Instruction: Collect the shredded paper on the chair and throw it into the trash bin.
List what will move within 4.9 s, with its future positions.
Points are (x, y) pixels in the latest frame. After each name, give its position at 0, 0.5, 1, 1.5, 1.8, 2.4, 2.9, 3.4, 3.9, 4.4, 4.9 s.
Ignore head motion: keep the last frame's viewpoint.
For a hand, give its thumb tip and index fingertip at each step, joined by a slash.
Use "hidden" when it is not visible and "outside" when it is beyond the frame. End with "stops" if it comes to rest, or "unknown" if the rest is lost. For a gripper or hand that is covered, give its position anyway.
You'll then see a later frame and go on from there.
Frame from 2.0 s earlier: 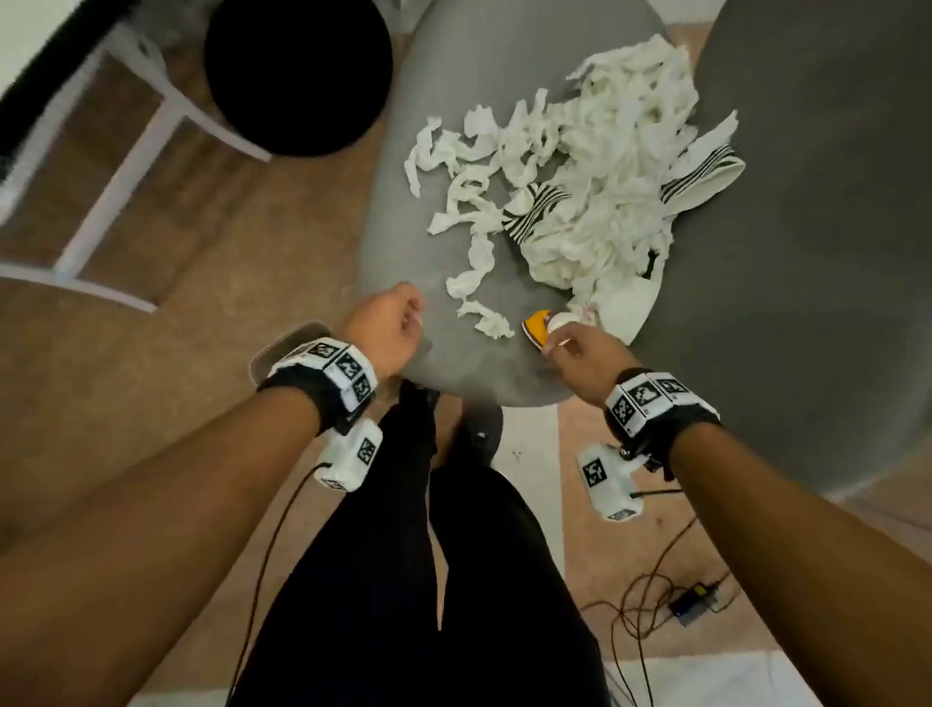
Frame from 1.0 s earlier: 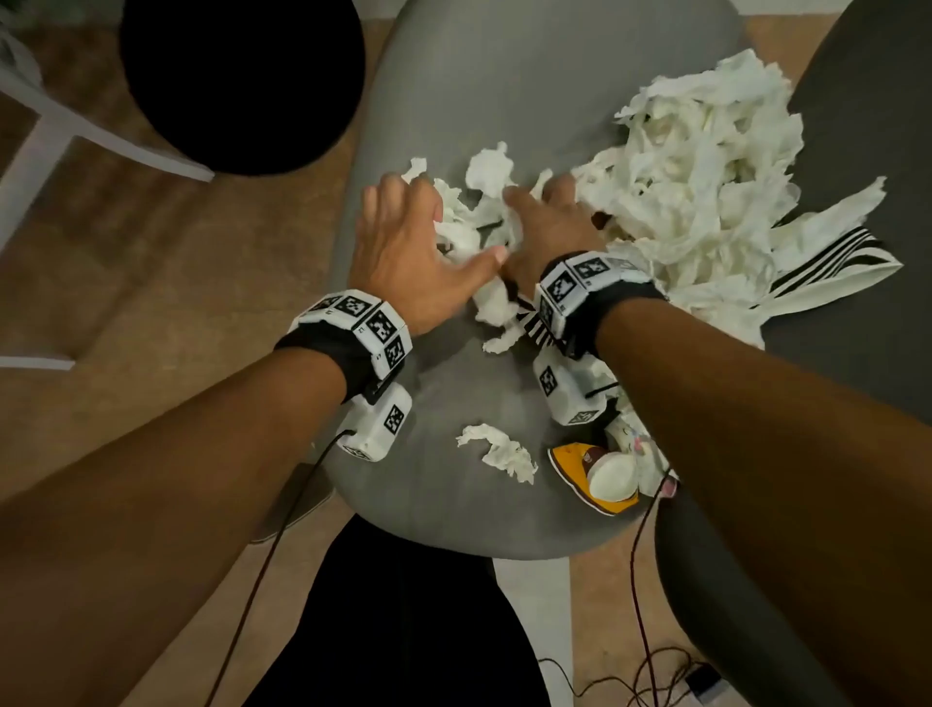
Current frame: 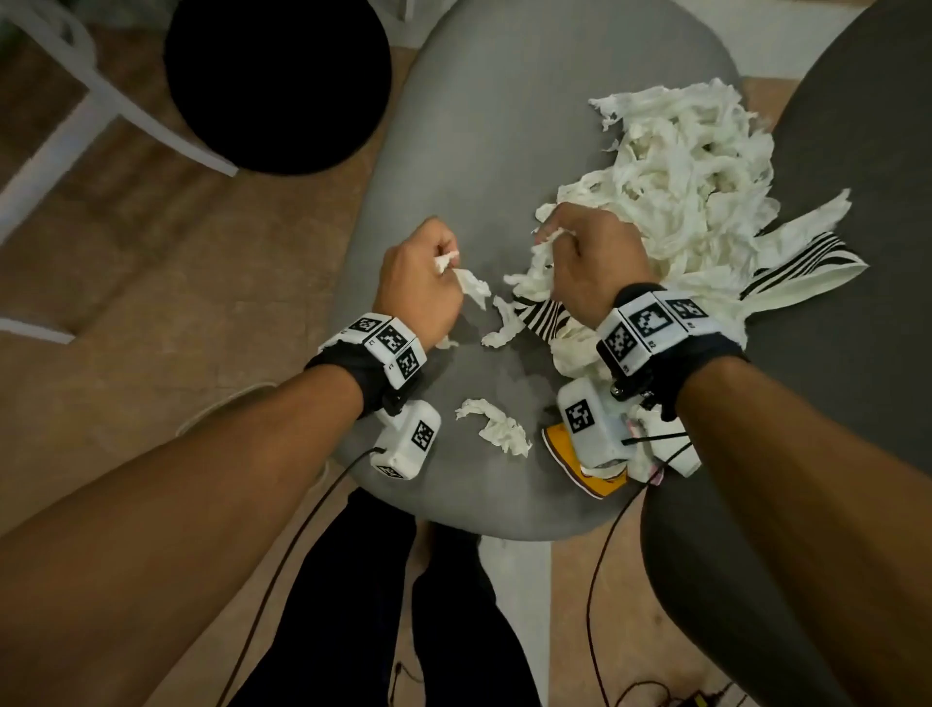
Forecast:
handful of shredded white paper: (463, 277) (314, 373) (228, 490) (276, 442) (276, 442) hidden hidden hidden hidden hidden hidden
handful of shredded white paper: (539, 271) (370, 398) (266, 475) (287, 433) (287, 433) (287, 433) (287, 433) (287, 433) (287, 433) (287, 433) hidden
black-and-white striped paper cup: (542, 315) (542, 315) (542, 315) (542, 315) (542, 315) (542, 315) (570, 306) (541, 274) (311, 358) (195, 486) (217, 452)
crushed orange paper cup: (580, 464) (580, 464) (580, 464) (580, 464) (580, 464) (580, 464) (568, 442) (580, 430) (398, 431) (279, 478) (239, 483)
left hand: (433, 275)/(453, 270) (291, 364)/(320, 424) (223, 518)/(198, 499) (238, 499)/(233, 475) (231, 497)/(224, 474) (483, 394)/(495, 363) (522, 355)/(534, 308) (520, 291)/(513, 274) (296, 360)/(291, 332) (192, 473)/(187, 472) (203, 438)/(211, 427)
right hand: (574, 230)/(538, 232) (413, 343)/(428, 396) (259, 502)/(264, 463) (284, 478)/(290, 442) (275, 481)/(288, 448) (553, 417)/(541, 405) (583, 421)/(568, 390) (591, 414)/(576, 368) (397, 398)/(393, 376) (270, 451)/(296, 463) (242, 476)/(241, 474)

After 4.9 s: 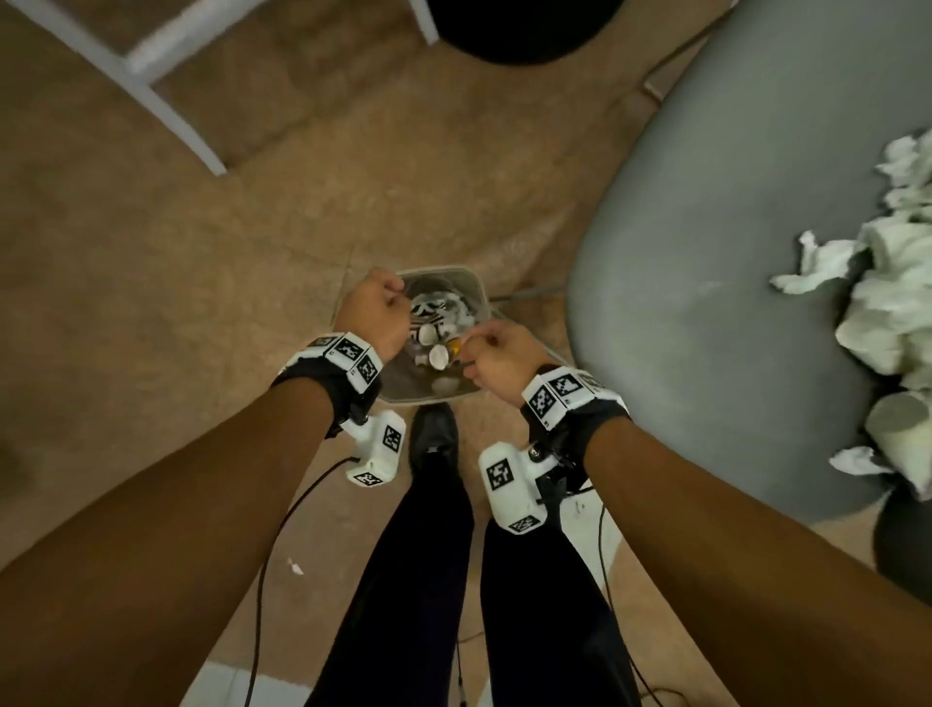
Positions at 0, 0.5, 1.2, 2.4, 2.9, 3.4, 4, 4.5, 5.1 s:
handful of shredded white paper: hidden (910, 267) outside (874, 247) (821, 267) (638, 286) (393, 335) (423, 334) hidden
handful of shredded white paper: hidden hidden outside outside outside (877, 282) (431, 333) (433, 353) hidden
left hand: (398, 297)/(403, 289) (899, 217)/(902, 209) outside (865, 195)/(878, 198) (832, 225)/(829, 231) (635, 219)/(620, 296) (387, 362)/(386, 330) (404, 343)/(419, 334) (889, 287)/(916, 206)
right hand: (454, 345)/(446, 344) outside outside outside outside outside (431, 294)/(438, 290) (440, 321)/(433, 325) outside

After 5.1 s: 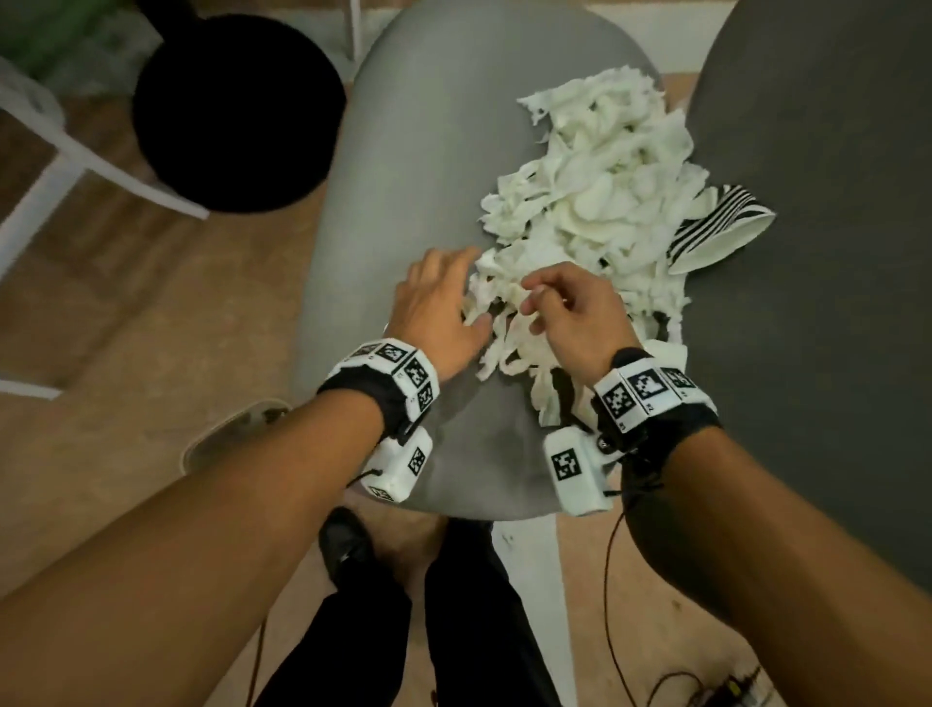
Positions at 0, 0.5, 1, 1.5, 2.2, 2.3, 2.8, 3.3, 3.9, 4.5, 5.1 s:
handful of shredded white paper: (485, 292) (479, 280) (447, 279) (428, 320) (231, 439) (214, 467) (229, 474) hidden hidden hidden hidden
white paper cup with paper shreds: (590, 219) (612, 199) (568, 206) (524, 216) (168, 424) (129, 463) (215, 473) (216, 491) hidden hidden hidden
bunch of white paper strips: hidden hidden hidden hidden hidden hidden hidden hidden (497, 301) (497, 294) (463, 323)
left hand: (488, 319)/(479, 258) (499, 286)/(493, 274) (440, 275)/(450, 243) (419, 349)/(424, 342) (190, 468)/(200, 444) (176, 493)/(182, 465) (235, 506)/(207, 468) (192, 462)/(200, 446) (429, 320)/(448, 297) (464, 314)/(475, 300) (436, 334)/(445, 301)
right hand: (544, 289)/(523, 289) (603, 215)/(619, 176) (557, 226)/(575, 185) (510, 239)/(527, 188) (179, 439)/(183, 390) (140, 477)/(143, 430) (182, 469)/(240, 432) (187, 456)/(202, 467) (545, 285)/(531, 284) (610, 249)/(622, 191) (576, 219)/(587, 228)

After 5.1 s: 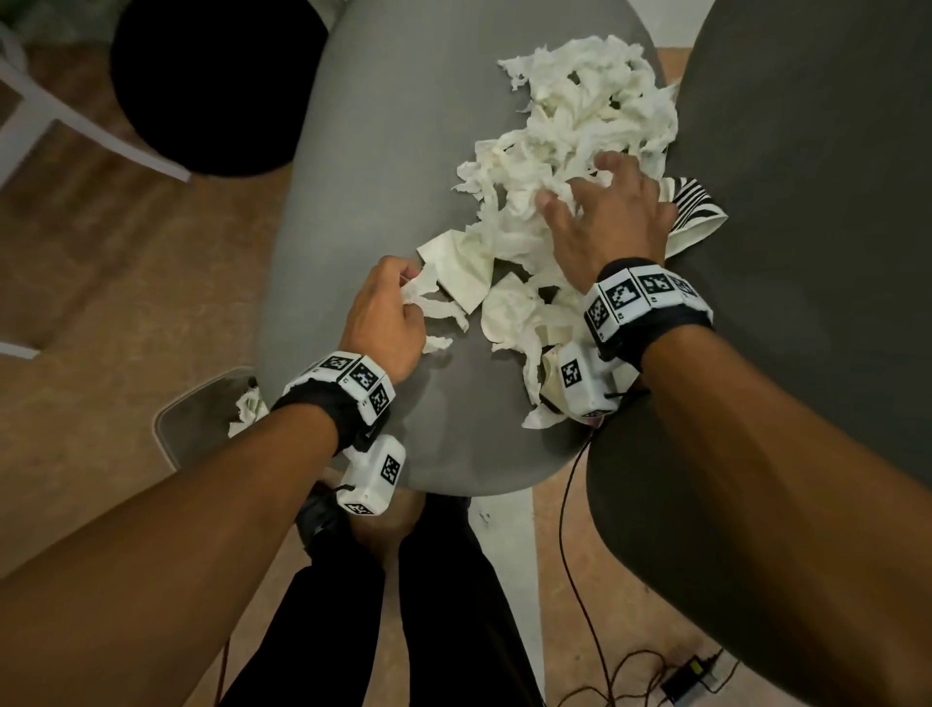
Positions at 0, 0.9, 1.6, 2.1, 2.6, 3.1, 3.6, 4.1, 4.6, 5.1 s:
bunch of white paper strips: (428, 296) (317, 332) (176, 438) (188, 451) hidden hidden hidden hidden hidden hidden
crushed white paper cup: (460, 265) (460, 265) (460, 265) (460, 265) (460, 265) (474, 211) (449, 228) (411, 249) (299, 283) (140, 387)
handful of shredded white paper: hidden hidden hidden hidden hidden (554, 219) (563, 196) (523, 211) (423, 172) (94, 334)
left hand: (402, 306)/(412, 273) (266, 381)/(299, 341) (185, 461)/(192, 439) (177, 452)/(186, 439) (336, 315)/(353, 303) (457, 289)/(482, 243) (463, 271)/(460, 253) (426, 278)/(413, 260) (310, 317)/(293, 299) (150, 415)/(129, 407)
right hand: (547, 191)/(562, 202) (366, 292)/(358, 306) (186, 425)/(204, 408) (180, 459)/(195, 439) (418, 324)/(402, 317) (583, 260)/(570, 253) (561, 220)/(591, 164) (535, 207)/(557, 191) (420, 191)/(449, 159) (94, 316)/(107, 358)

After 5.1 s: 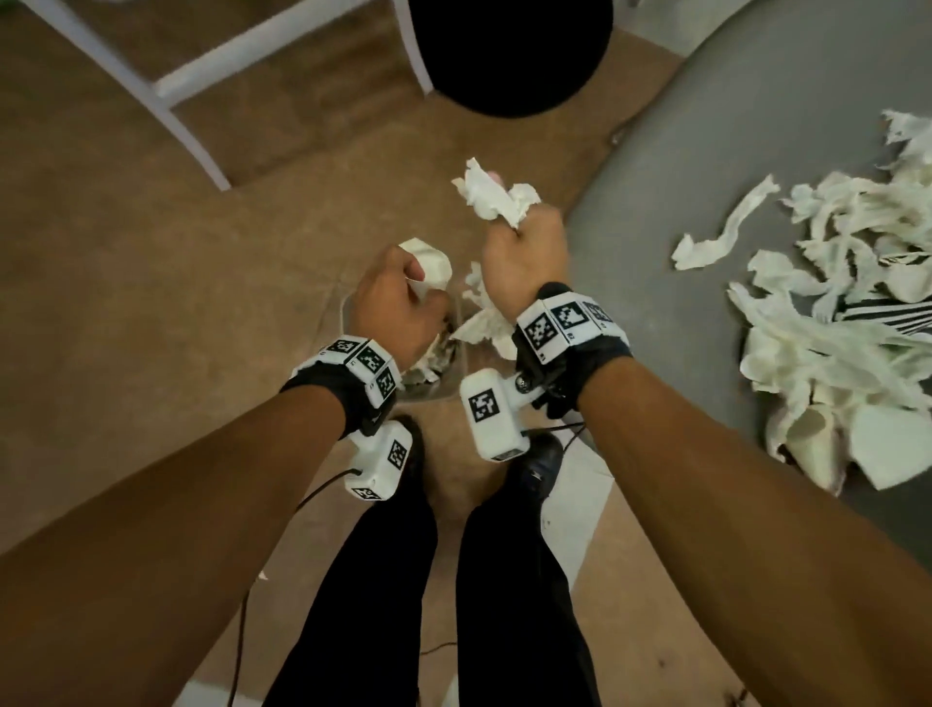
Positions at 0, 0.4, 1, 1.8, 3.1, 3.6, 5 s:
crushed white paper cup: (425, 265) (367, 331) hidden hidden hidden hidden hidden
handful of shredded white paper: (495, 201) (393, 298) (445, 351) hidden hidden hidden hidden
handful of shredded white paper: (801, 313) (801, 313) (801, 313) (820, 338) (719, 286) (469, 293) hidden
black-and-white striped paper cup: (891, 313) (891, 313) (891, 313) (810, 289) (813, 241) (516, 254) hidden
left hand: (437, 295)/(423, 279) (383, 351)/(387, 345) (449, 282)/(467, 284) (815, 344)/(820, 335) (697, 263)/(703, 273) (455, 256)/(460, 285) (716, 247)/(723, 246)
right hand: (491, 185)/(485, 228) (390, 309)/(392, 308) (472, 311)/(453, 307) outside outside (553, 252)/(560, 232) (844, 279)/(839, 261)

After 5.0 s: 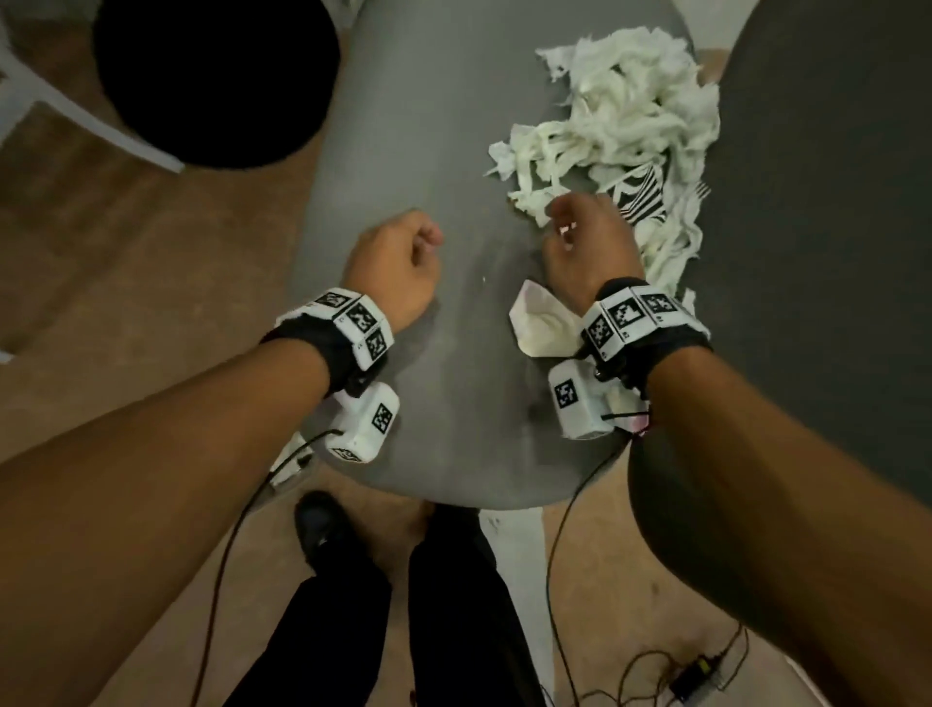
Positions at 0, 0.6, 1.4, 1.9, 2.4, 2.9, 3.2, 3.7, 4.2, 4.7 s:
crushed white paper cup: (543, 321) (520, 299) (174, 387) (158, 485) (166, 483) hidden hidden hidden hidden hidden
white plastic fork: (561, 211) (559, 201) (237, 377) (192, 459) hidden hidden hidden hidden hidden hidden
large bunch of shredded white paper: (629, 99) (629, 99) (629, 99) (629, 99) (629, 99) (629, 99) (586, 113) (511, 210) (469, 242) (440, 250)
left hand: (425, 255)/(437, 249) (514, 335)/(506, 275) (206, 413)/(163, 378) (171, 489)/(173, 476) (194, 329)/(201, 325) (500, 221)/(544, 147) (518, 190)/(529, 185) (530, 231)/(534, 195) (442, 198)/(443, 217) (359, 243)/(378, 239)
right hand: (553, 235)/(549, 216) (542, 236)/(570, 189) (229, 380)/(234, 375) (216, 477)/(224, 442) (276, 360)/(248, 357) (593, 160)/(580, 154) (620, 161)/(621, 96) (545, 189)/(547, 207) (520, 254)/(490, 196) (488, 203)/(478, 186)

